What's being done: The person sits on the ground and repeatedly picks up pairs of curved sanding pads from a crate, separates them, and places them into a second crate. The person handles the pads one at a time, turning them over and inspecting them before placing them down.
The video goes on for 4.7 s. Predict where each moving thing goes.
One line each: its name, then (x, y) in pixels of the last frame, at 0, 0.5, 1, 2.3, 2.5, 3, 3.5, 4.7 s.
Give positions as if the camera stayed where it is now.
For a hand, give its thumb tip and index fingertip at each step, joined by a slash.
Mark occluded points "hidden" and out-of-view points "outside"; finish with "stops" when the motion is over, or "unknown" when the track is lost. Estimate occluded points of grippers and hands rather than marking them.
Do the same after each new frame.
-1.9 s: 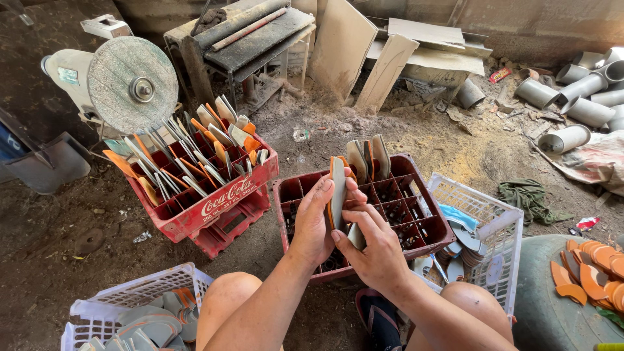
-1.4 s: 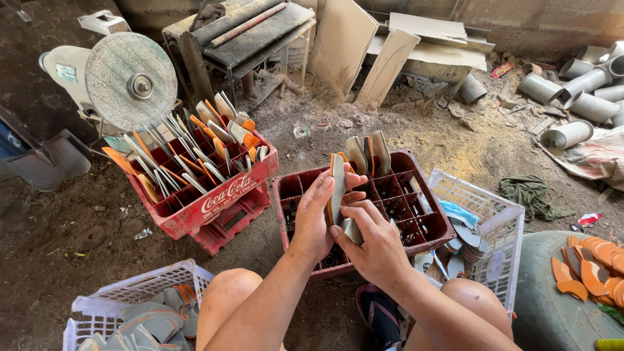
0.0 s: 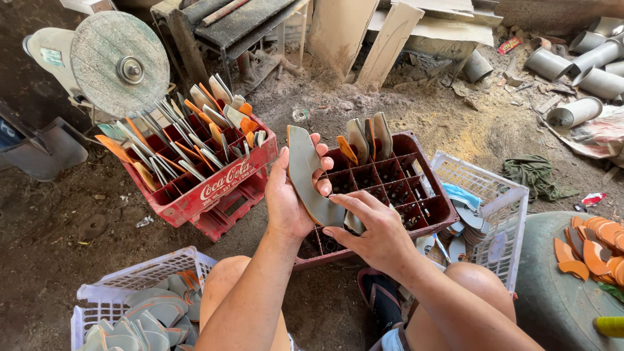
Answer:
orange and gray curved pad stack: (305, 181) (303, 182) (300, 183) (305, 187) (306, 187) (369, 227) (335, 192) (337, 180)
gray curved pad: (357, 220) (355, 224) (355, 228) (356, 231) (353, 231) (384, 196) (344, 194) (347, 180)
left hand: (284, 149)/(313, 137) (282, 146)/(316, 135) (270, 147)/(313, 139) (275, 148)/(322, 147) (301, 153)/(322, 154) (377, 192)/(388, 180) (329, 163)/(347, 152) (322, 159)/(347, 149)
right hand: (327, 233)/(332, 197) (326, 235)/(331, 199) (324, 235)/(342, 193) (325, 239)/(331, 203) (323, 241)/(329, 204) (415, 163)/(379, 158) (341, 224)/(358, 187) (347, 215)/(356, 194)

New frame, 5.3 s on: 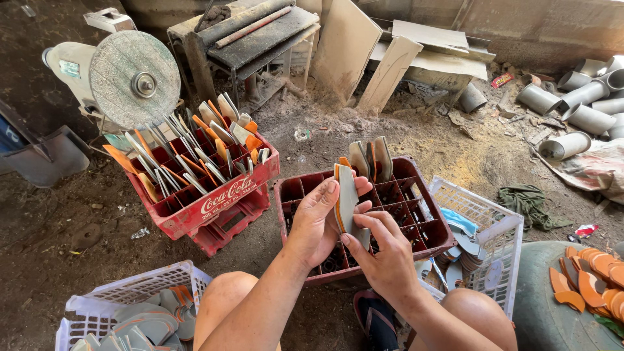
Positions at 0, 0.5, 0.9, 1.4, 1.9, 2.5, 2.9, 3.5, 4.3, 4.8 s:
orange and gray curved pad stack: (341, 201) (343, 202) (344, 203) (325, 202) (322, 202) (318, 201) (310, 199) (307, 202) (320, 216) (321, 214)
gray curved pad: (348, 201) (350, 202) (349, 203) (328, 200) (324, 200) (320, 200) (312, 198) (309, 201) (324, 216) (326, 213)
left hand: (330, 182)/(351, 175) (332, 183)/(354, 176) (332, 184)/(353, 177) (305, 170)/(331, 166) (300, 168)/(327, 164) (294, 166)/(322, 161) (286, 166)/(314, 158) (284, 171)/(310, 159) (306, 175)/(332, 178) (306, 173)/(340, 165)
right hand: (345, 237)/(355, 216) (343, 238)/(355, 218) (344, 238)/(355, 218) (363, 225)/(363, 204) (340, 252)/(347, 215) (344, 253)/(355, 204) (351, 248)/(355, 205) (344, 251)/(355, 209) (325, 269)/(330, 220) (316, 284)/(317, 241)

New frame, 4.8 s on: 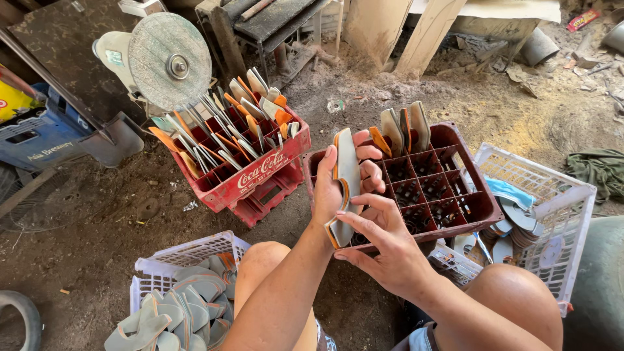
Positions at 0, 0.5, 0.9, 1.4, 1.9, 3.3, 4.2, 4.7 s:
orange and gray curved pad stack: (344, 187) (353, 185) (360, 187) (372, 182) (368, 184) (359, 184) (378, 169) (379, 170)
gray curved pad: (349, 186) (358, 185) (364, 187) (377, 182) (371, 184) (355, 184) (352, 182) (359, 185)
left hand: (328, 145)/(365, 135) (342, 160)/(355, 126) (352, 165)/(362, 133) (362, 169)/(381, 138) (341, 160)/(372, 146) (323, 143)/(347, 142) (333, 147)/(367, 142) (350, 149)/(362, 149)
right hand: (339, 257)/(339, 215) (356, 220)/(359, 197) (362, 215)/(365, 203) (370, 206)/(383, 195) (369, 207)/(383, 197) (373, 209)/(357, 202) (393, 200)/(381, 190) (386, 199)/(380, 188)

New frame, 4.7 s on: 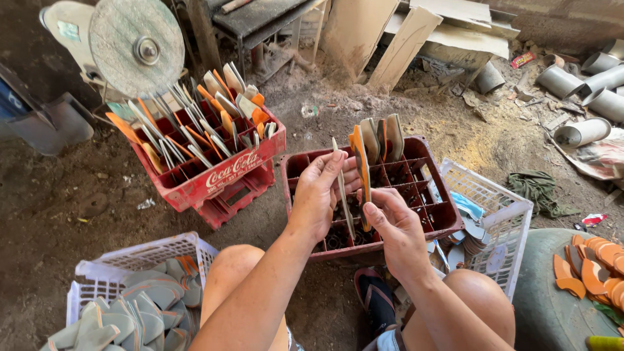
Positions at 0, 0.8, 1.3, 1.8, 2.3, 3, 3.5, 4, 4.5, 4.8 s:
orange and gray curved pad stack: (363, 175) (350, 191) (350, 192) (349, 193) (350, 194) (353, 198) (341, 197) (343, 194) (337, 195) (347, 196)
gray curved pad: (342, 189) (342, 191) (346, 192) (346, 193) (347, 194) (355, 198) (343, 197) (345, 194) (339, 195) (350, 196)
left hand: (336, 154)/(346, 154) (340, 159)/(348, 159) (343, 159)/(351, 160) (344, 161)/(350, 158) (349, 162)/(352, 156) (328, 151)/(349, 144) (319, 150)/(338, 152) (324, 155)/(341, 159) (298, 154)/(336, 151) (315, 159)/(356, 149)
right hand: (368, 205)/(362, 194) (352, 217)/(347, 205) (349, 219)/(346, 205) (348, 221)/(343, 207) (348, 225)/(345, 209) (380, 204)/(344, 206) (362, 231)/(339, 214) (343, 246)/(337, 216) (355, 226)/(338, 219) (362, 220)/(341, 208)

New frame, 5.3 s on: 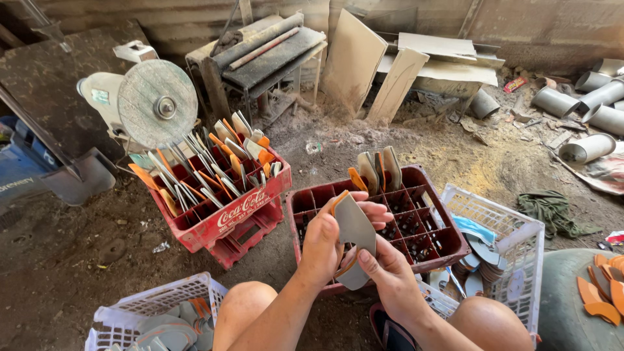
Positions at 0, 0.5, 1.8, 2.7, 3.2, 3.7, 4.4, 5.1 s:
orange and gray curved pad stack: (355, 236) (373, 240) (370, 256) (375, 258) (383, 252) (383, 249) (380, 252) (374, 258)
gray curved pad: (358, 236) (376, 240) (371, 256) (372, 260) (382, 253) (382, 250) (378, 253) (371, 259)
left hand: (337, 212)/(363, 197) (371, 217)/(380, 195) (370, 226)/(352, 213) (380, 231)/(358, 219) (382, 227)/(369, 209) (385, 223)/(368, 210) (380, 223)/(365, 213) (358, 220)/(354, 222)
right hand: (363, 253)/(349, 237) (370, 247)/(372, 228) (378, 243)/(359, 250) (383, 240)/(359, 229) (384, 234)/(364, 228) (386, 232)/(367, 227) (386, 231)/(362, 226) (380, 243)/(355, 237)

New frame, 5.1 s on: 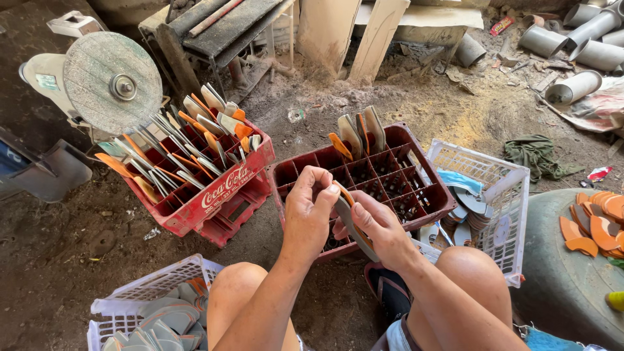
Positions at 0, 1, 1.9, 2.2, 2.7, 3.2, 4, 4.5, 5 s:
orange and gray curved pad stack: (354, 221) (333, 209) (265, 207) (279, 191) (280, 220) (291, 216) (302, 219) (317, 221) (326, 220)
gray curved pad: (351, 223) hidden hidden (346, 334) (349, 283) (377, 225) (376, 208) (340, 218) (338, 219)
left hand: (334, 185)/(329, 188) (330, 183)/(352, 173) (237, 178)/(272, 175) (261, 180)/(283, 159) (253, 176)/(294, 168) (267, 174)/(303, 172) (283, 177)/(311, 178) (292, 183)/(335, 179) (305, 185)/(337, 171)
right hand: (358, 206)/(334, 203) (352, 178)/(332, 198) (350, 288)/(348, 297) (333, 337)/(336, 334) (344, 273)/(337, 268) (397, 212)/(387, 249) (398, 223)/(371, 216) (346, 248)/(348, 216) (335, 257)/(343, 220)

